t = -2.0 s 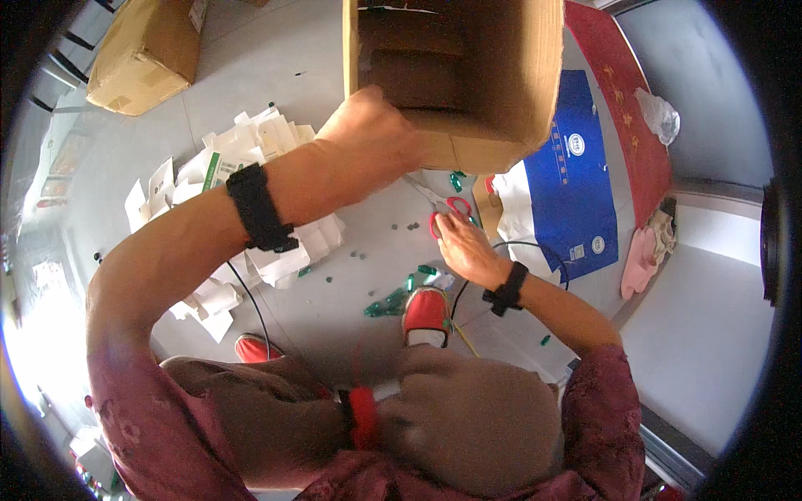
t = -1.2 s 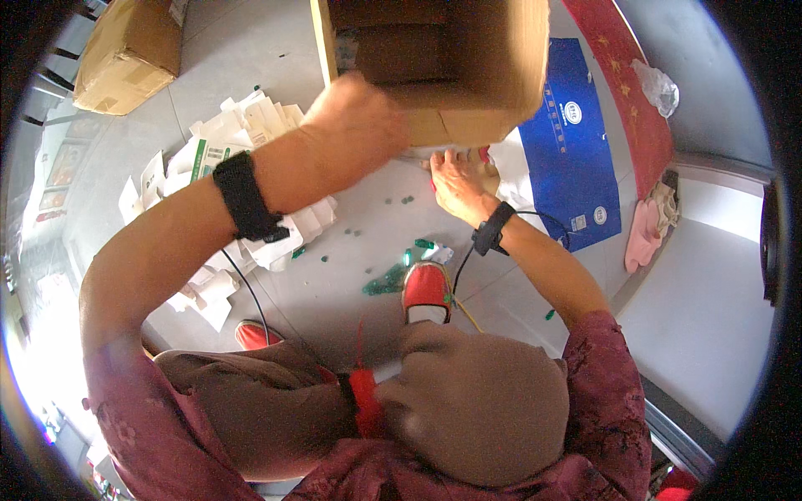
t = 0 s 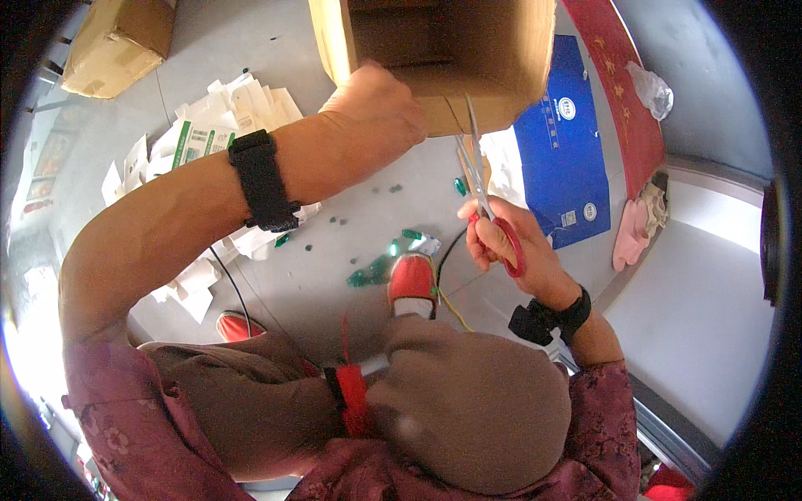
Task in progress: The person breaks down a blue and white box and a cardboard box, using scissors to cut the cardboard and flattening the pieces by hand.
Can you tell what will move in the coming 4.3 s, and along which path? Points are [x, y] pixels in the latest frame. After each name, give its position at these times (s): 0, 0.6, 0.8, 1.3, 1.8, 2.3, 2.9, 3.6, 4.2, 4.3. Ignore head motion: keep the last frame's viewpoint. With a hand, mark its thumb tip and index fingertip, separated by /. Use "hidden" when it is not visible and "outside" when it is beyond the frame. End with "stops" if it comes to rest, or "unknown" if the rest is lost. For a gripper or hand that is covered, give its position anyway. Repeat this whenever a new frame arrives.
open brown cardboard box: [435, 60] [440, 78] [439, 79] [438, 76] [433, 79] [427, 7] outside [395, 6] [410, 15] [410, 13]
red-handled scissors: [485, 207] [483, 193] [485, 192] [482, 199] [494, 202] [450, 196] [420, 200] stops
left hand: [377, 132]/[376, 133] [386, 140]/[383, 142] [392, 142]/[388, 145] [386, 157]/[385, 155] [383, 153]/[381, 154] [325, 26]/[323, 23] [321, 2]/outside outside [363, 38]/[366, 27] [351, 45]/[359, 33]
right hand: [477, 217]/[465, 222] [469, 199]/[483, 228] [471, 199]/[488, 232] [473, 202]/[460, 215] [485, 211]/[480, 219] [453, 232]/[438, 215] [460, 51]/outside [426, 55]/[432, 54] [420, 70]/[421, 69] [421, 81]/[423, 78]

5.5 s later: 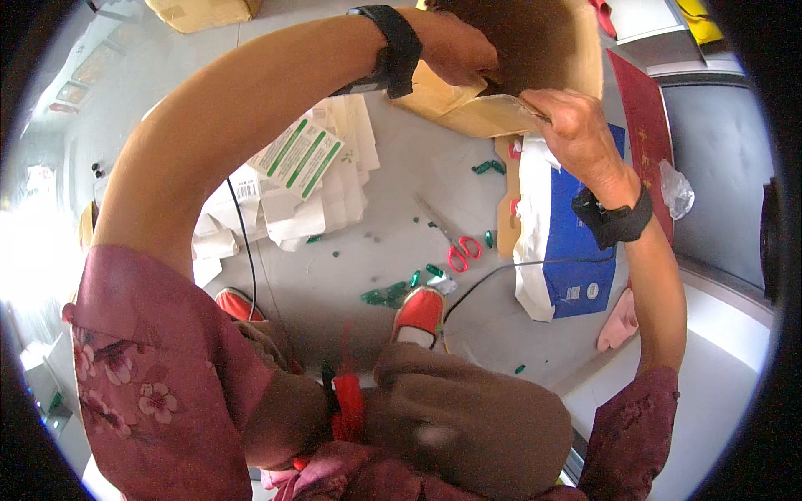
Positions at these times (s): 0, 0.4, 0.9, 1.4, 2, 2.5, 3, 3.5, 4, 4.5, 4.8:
open brown cardboard box: [504, 65] [490, 58] [488, 43] [510, 51] [486, 33] [404, 46] [445, 75] [447, 93] [442, 89] [467, 101] [478, 120]
red-handled scissors: [454, 242] [454, 242] [454, 242] [454, 242] [454, 242] [446, 239] [460, 237] [454, 262] [466, 256] [484, 237] [485, 231]
left hand: [467, 84]/[468, 73] [447, 84]/[446, 68] [466, 69]/[455, 56] [465, 79]/[456, 71] [454, 66]/[453, 65] [431, 107]/[421, 103] [448, 140]/[445, 135] [437, 160]/[440, 147] [442, 155]/[442, 143] [451, 174]/[452, 161] [449, 187]/[450, 174]
right hand: [539, 112]/[521, 91] [524, 108]/[504, 94] [524, 116]/[505, 105] [461, 114]/[486, 125] [470, 241]/[469, 222] [460, 258]/[459, 240] [457, 256]/[459, 244] [442, 272]/[438, 262] [453, 268]/[449, 263] [471, 252]/[458, 256] [473, 226]/[463, 242]

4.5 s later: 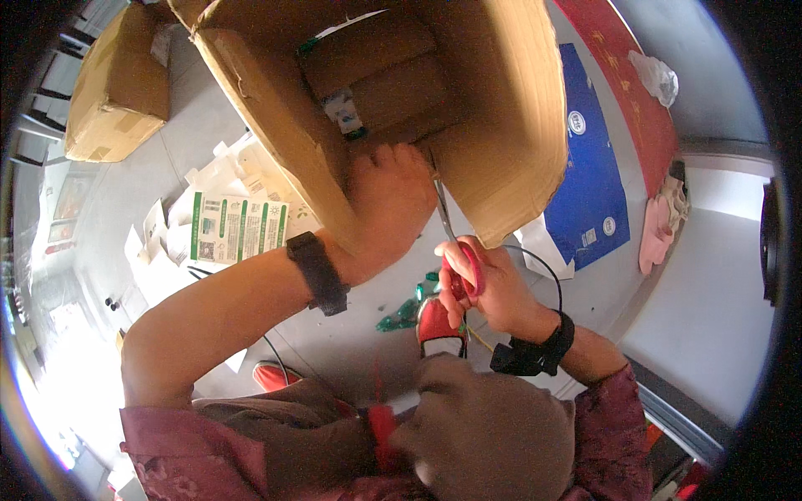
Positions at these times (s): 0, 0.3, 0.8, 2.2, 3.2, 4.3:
open brown cardboard box: [382, 103] [405, 115] [380, 119] [415, 91] [423, 67] [395, 24]
red-handled scissors: [454, 243] [452, 237] [448, 231] [456, 263] stops
left hand: [402, 185]/[397, 171] [407, 197]/[402, 184] [402, 195]/[398, 180] [393, 128]/[373, 112] [326, 55]/[300, 48] [299, 20]/outside
right hand: [447, 262]/[439, 268] [440, 233]/[438, 252] [435, 235]/[435, 248] [457, 240]/[440, 214] [460, 117]/[463, 115] [508, 114]/[450, 82]

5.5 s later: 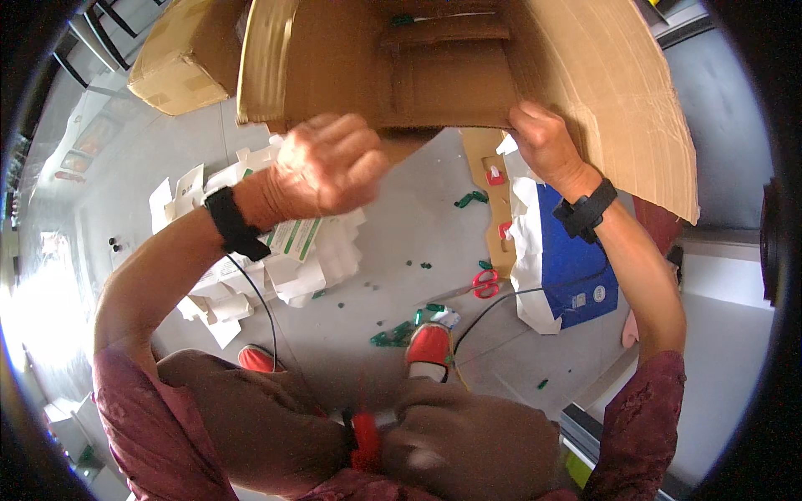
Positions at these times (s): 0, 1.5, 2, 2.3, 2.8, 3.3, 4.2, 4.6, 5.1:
open brown cardboard box: [457, 81] [453, 116] [474, 99] [471, 90] [464, 122] [446, 141] [433, 167] stops
red-handled scissors: [474, 287] [474, 287] [474, 287] [474, 287] [474, 287] [476, 291] [451, 302] [444, 288] [405, 315]
left hand: [356, 169]/[358, 165] [397, 247]/[406, 237] [398, 252]/[407, 239] [376, 172]/[401, 162] [376, 99]/[382, 102] [353, 138]/[363, 138] [337, 178]/[346, 173] [356, 183]/[354, 183] [346, 194]/[354, 185]
right hand: [519, 126]/[521, 127] [431, 98]/[467, 100] [455, 48]/[468, 48] [454, 66]/[464, 61] [414, 195]/[419, 190] [489, 300]/[486, 288] [456, 293]/[452, 282] [449, 300]/[447, 288] [388, 349]/[380, 319]

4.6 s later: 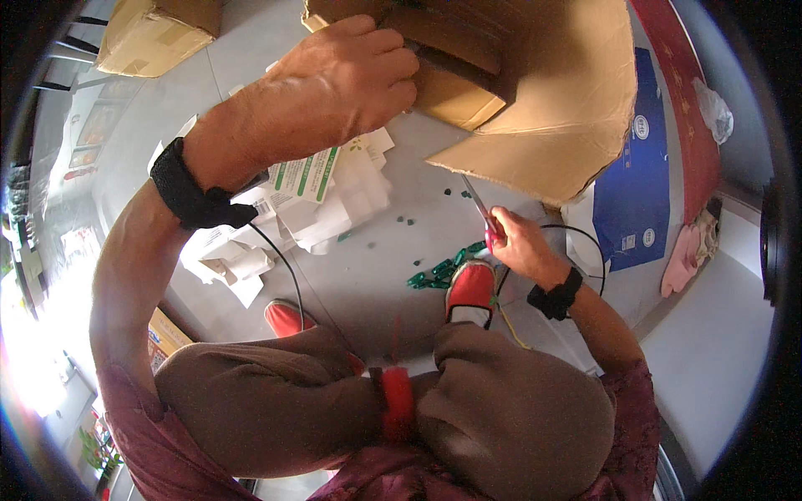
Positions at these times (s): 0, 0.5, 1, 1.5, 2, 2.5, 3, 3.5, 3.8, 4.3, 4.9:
open brown cardboard box: [489, 78] [481, 74] [457, 61] [431, 58] [428, 64] [423, 66] [397, 74] [392, 71] [381, 72] [393, 76] [428, 114]
red-handled scissors: [487, 219] [449, 262] [458, 126] [475, 143] [460, 158] [411, 135] [426, 128] [427, 128] [427, 125] [438, 123] [422, 111]
left hand: [378, 101]/[375, 101] [365, 117]/[374, 104] [332, 160]/[349, 140] [332, 147]/[351, 126] [332, 161]/[350, 140] [337, 180]/[362, 159] [307, 186]/[327, 165] [305, 189]/[321, 170] [299, 192]/[315, 172] [285, 203]/[296, 186] [312, 128]/[326, 103]
right hand: [494, 234]/[492, 220] [431, 307]/[420, 270] [449, 146]/[450, 129] [482, 149]/[474, 150] [450, 169]/[489, 177] [396, 149]/[439, 161] [421, 144]/[452, 151] [415, 141]/[454, 149] [423, 143]/[456, 146] [434, 139]/[450, 146] [412, 91]/[401, 111]

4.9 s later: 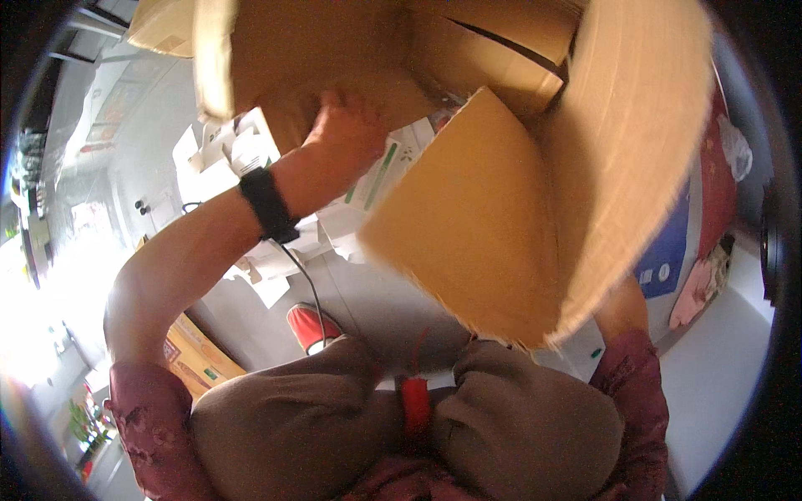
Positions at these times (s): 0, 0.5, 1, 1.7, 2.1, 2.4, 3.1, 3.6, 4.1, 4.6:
open brown cardboard box: [476, 132] [414, 38] [392, 47] [406, 52] [390, 57] [388, 57] [395, 62] [424, 52] [388, 46] [376, 34]
red-handled scissors: [468, 128] [453, 117] [444, 124] [454, 119] [461, 112] [476, 102] [501, 138] [559, 163] [508, 141] [510, 142]
left hand: [357, 133]/[373, 108] [392, 119]/[393, 117] [375, 126]/[375, 126] [376, 115]/[384, 112] [366, 119]/[367, 119] [375, 129]/[374, 126] [382, 112]/[394, 107] [376, 88]/[390, 85] [383, 110]/[399, 104] [387, 89]/[407, 88]
right hand: [464, 107]/[451, 126] [459, 101]/[452, 142] [421, 130]/[451, 145] [439, 123]/[463, 149] [448, 107]/[471, 145] [473, 76]/[466, 130] [486, 155]/[527, 164] [550, 184]/[588, 186] [500, 147]/[510, 176] [503, 143]/[513, 166]

